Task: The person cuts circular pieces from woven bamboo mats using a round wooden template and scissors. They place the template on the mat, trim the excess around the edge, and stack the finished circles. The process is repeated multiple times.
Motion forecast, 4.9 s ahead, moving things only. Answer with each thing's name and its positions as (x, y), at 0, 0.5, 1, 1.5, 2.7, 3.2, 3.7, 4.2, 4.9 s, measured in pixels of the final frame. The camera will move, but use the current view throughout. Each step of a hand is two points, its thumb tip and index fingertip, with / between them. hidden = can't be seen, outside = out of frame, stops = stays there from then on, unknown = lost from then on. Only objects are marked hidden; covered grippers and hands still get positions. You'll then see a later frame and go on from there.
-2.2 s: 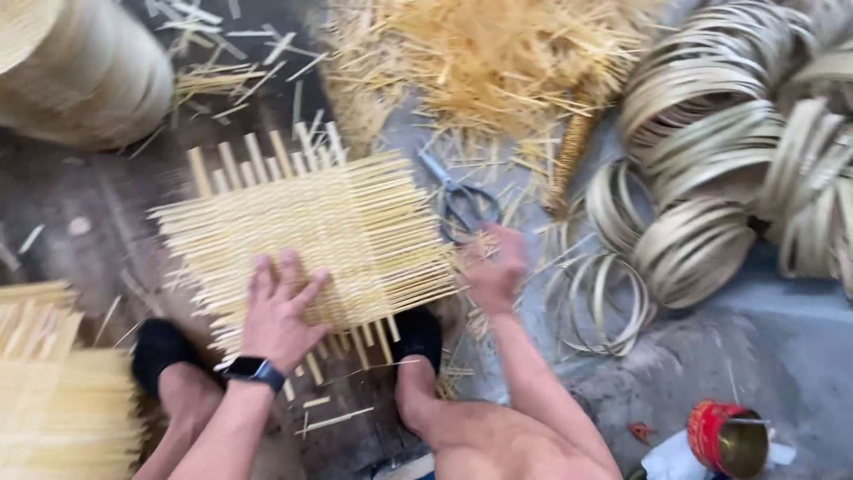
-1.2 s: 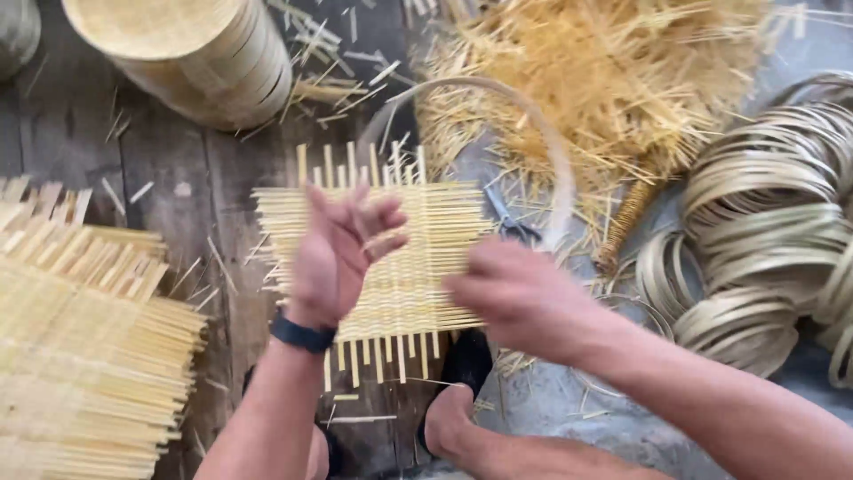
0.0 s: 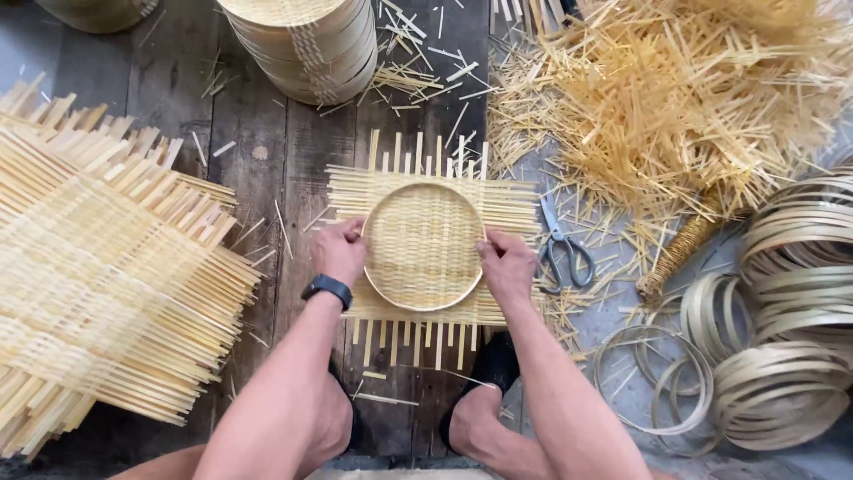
woven bamboo mat: (426, 245) (426, 245) (426, 245) (426, 245) (428, 258) (497, 207) (467, 246) (475, 262) (487, 273)
thin bamboo hoop: (422, 245) (420, 251) (421, 252) (422, 261) (424, 268) (484, 220) hidden hidden hidden
round dark wooden template: hidden hidden hidden hidden hidden hidden (444, 247) (452, 261) (467, 275)
gray metal scissors: (561, 247) (561, 247) (561, 247) (561, 247) (561, 247) (561, 247) (552, 253) (550, 298) (525, 264)
left hand: (362, 240)/(362, 221) (363, 246)/(358, 233) (363, 246)/(358, 233) (362, 250)/(355, 240) (427, 199)/(421, 205) (476, 229)/(464, 227) (462, 273)/(434, 226) (459, 287)/(481, 235) (468, 295)/(480, 234)
right hand: (481, 244)/(486, 230) (478, 249)/(487, 241) (480, 248)/(486, 240) (483, 255)/(492, 244) (454, 205)/(455, 216) (637, 266)/(635, 272) (548, 284)/(563, 268) (543, 308)/(553, 300) (528, 278)/(550, 265)

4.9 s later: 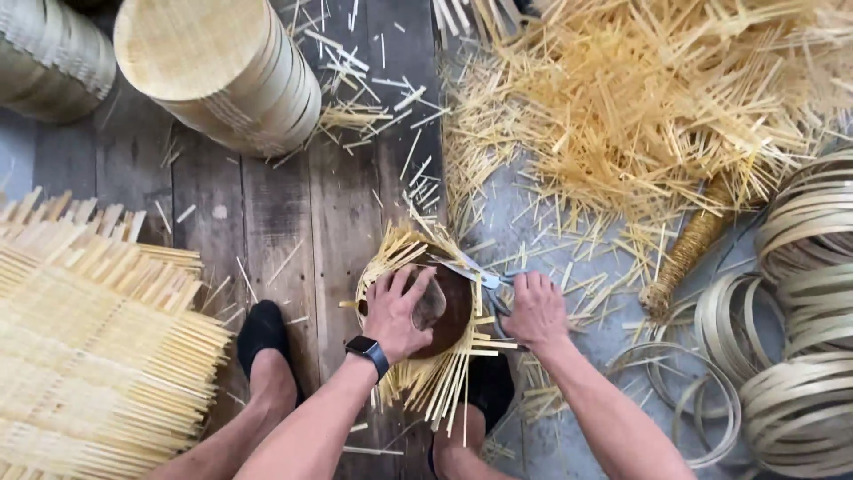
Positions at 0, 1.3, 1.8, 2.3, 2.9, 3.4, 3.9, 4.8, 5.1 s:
woven bamboo mat: (420, 313) (410, 296) (414, 297) (412, 296) (413, 301) (406, 300) (403, 298) (402, 304) (403, 312)
round dark wooden template: (421, 307) (414, 301) (415, 300) (412, 296) (413, 301) (406, 299) (403, 298) (402, 304) (403, 312)
left hand: (427, 327)/(429, 263) (427, 336)/(432, 273) (443, 332)/(406, 261) (424, 332)/(408, 264) (425, 339)/(429, 275) (425, 330)/(416, 268) (433, 325)/(412, 263) (397, 342)/(432, 297) (396, 348)/(436, 311)

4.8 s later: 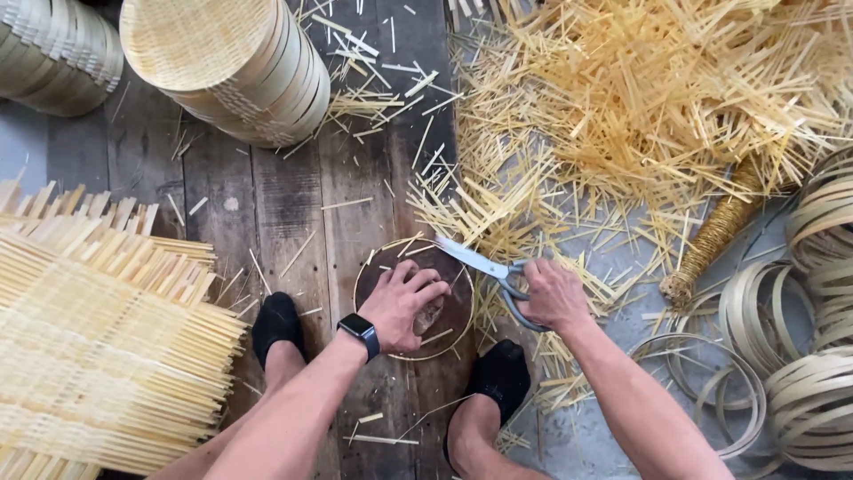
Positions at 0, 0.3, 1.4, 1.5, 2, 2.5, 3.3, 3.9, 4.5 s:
woven bamboo mat: (414, 297) (416, 306) (434, 316) (431, 308) (431, 309) (424, 287) (408, 288) (378, 269) (188, 6)
thin bamboo hoop: (414, 299) (416, 306) (434, 316) (431, 308) (431, 309) (424, 287) (408, 288) (378, 269) (188, 6)
round dark wooden template: (414, 297) (416, 305) (433, 315) (430, 309) (430, 308) (424, 287) (484, 321) (530, 315) (538, 320)
gray metal scissors: (504, 276) (497, 275) (567, 257) stops
left hand: (411, 335)/(445, 289) (410, 341)/(449, 304) (429, 255)/(420, 252) (386, 260)/(377, 262) (375, 301)/(369, 301) (401, 327)/(406, 321) (360, 255)/(374, 264) (410, 324)/(416, 297) (184, 83)/(206, 66)
right hand: (513, 289)/(528, 274) (518, 284)/(522, 273) (483, 300)/(489, 297) (483, 311)/(489, 304) (483, 312)/(481, 319) (464, 324)/(460, 319) (520, 338)/(513, 290) (566, 336)/(562, 297) (575, 338)/(570, 300)

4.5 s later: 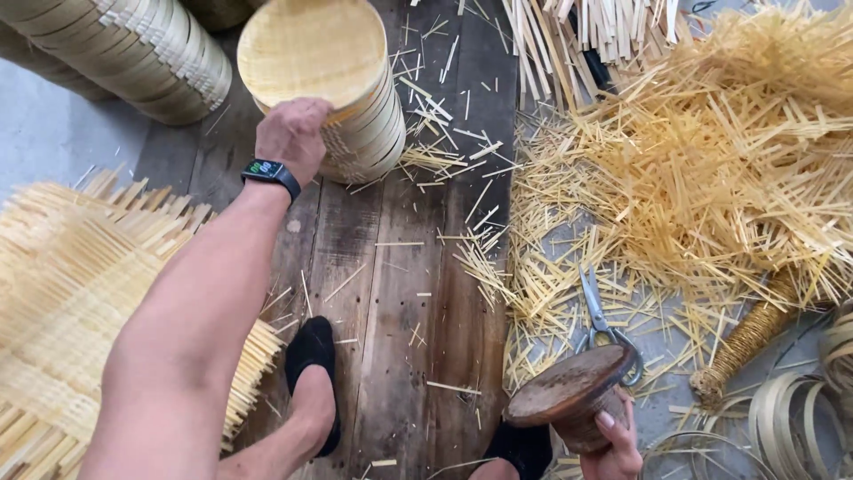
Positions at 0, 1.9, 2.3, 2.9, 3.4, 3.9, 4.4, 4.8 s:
round dark wooden template: (573, 393) (409, 330) (409, 330) (409, 330) (409, 330) (409, 330) hidden hidden
woven bamboo mat: (93, 320) (93, 320) (93, 320) (114, 337) (129, 349) (113, 220) (410, 325) (429, 332)
right hand: (610, 421)/(606, 379) outside (608, 473)/(614, 462) (578, 438)/(588, 424) (561, 395)/(570, 384) (534, 399)/(532, 380) (506, 375)/(528, 357) (530, 373)/(538, 364)

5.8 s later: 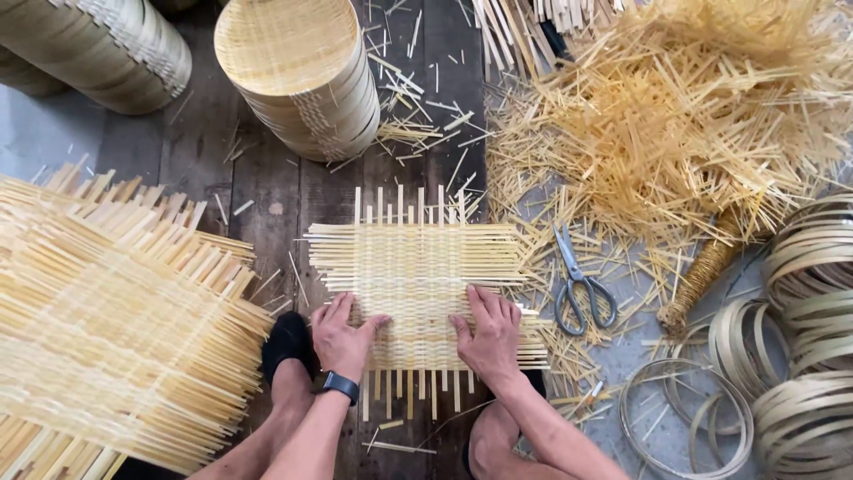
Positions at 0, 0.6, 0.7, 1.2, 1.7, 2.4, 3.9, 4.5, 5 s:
woven bamboo mat: (416, 296) (414, 298) (415, 290) (406, 286) (407, 272) (421, 283) stops
thin bamboo hoop: (686, 419) (686, 419) (686, 419) (686, 419) (713, 415) (519, 292) (441, 245) (419, 274) (413, 297)
left hand: (385, 319)/(348, 295) (391, 324)/(388, 295) (408, 337)/(425, 301) (411, 358)/(426, 298) (409, 353)/(422, 291) (396, 234)/(423, 231) (335, 228)/(360, 241) (326, 243)/(345, 246) (355, 291)/(348, 278)
right hand: (454, 318)/(470, 287) (456, 320)/(472, 290) (459, 317)/(474, 288) (625, 377)/(642, 375) (653, 432)/(654, 425) (613, 282)/(584, 272) (556, 223)/(517, 246) (512, 253)/(496, 257) (469, 285)/(474, 264)

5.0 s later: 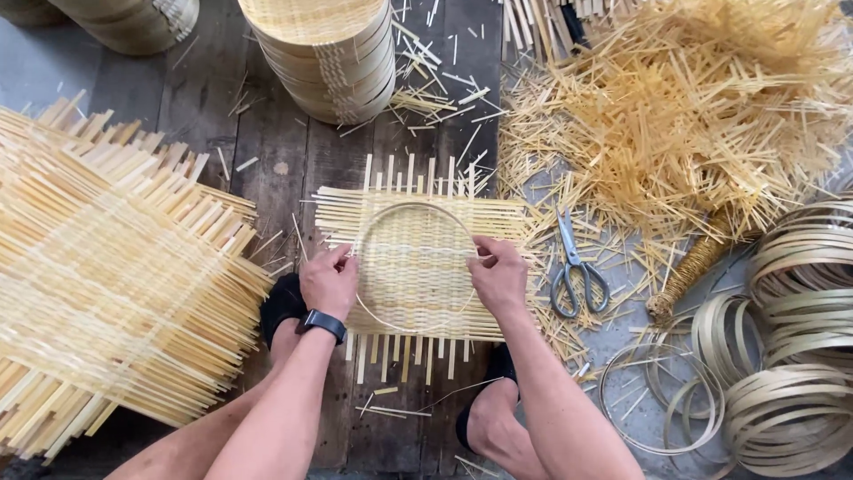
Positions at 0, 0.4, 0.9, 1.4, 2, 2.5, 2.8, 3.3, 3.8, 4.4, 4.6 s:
round dark wooden template: hidden hidden hidden hidden hidden hidden hidden hidden (448, 211) (441, 247) (445, 258)
gray metal scissors: (574, 269) (574, 269) (574, 269) (574, 269) (574, 269) (574, 269) (574, 269) (574, 269) (574, 269) (564, 287) (589, 283)
woven bamboo mat: (418, 264) (418, 264) (418, 264) (418, 264) (418, 264) (431, 258) (420, 273) (423, 279) (448, 207) (434, 259) (442, 272)
thin bamboo hoop: (416, 267) (411, 259) (412, 264) (411, 265) (416, 258) (423, 266) (418, 265) (421, 276) (457, 220) hidden hidden
left hand: (353, 258)/(347, 245) (349, 257)/(348, 246) (355, 267)/(350, 256) (353, 266)/(349, 255) (381, 219)/(379, 208) (415, 206)/(421, 200) (413, 208)/(411, 213) (412, 215)/(394, 225) (439, 262)/(445, 253) (461, 277)/(441, 223) (455, 295)/(461, 240)
right hand: (469, 260)/(476, 240) (468, 255)/(476, 244) (469, 255)/(478, 250) (468, 251)/(477, 247) (402, 293)/(417, 243) (388, 315)/(389, 273) (431, 211)/(433, 200) (497, 206)/(491, 210) (590, 297)/(595, 291) (560, 318)/(568, 309) (559, 312)/(566, 312)

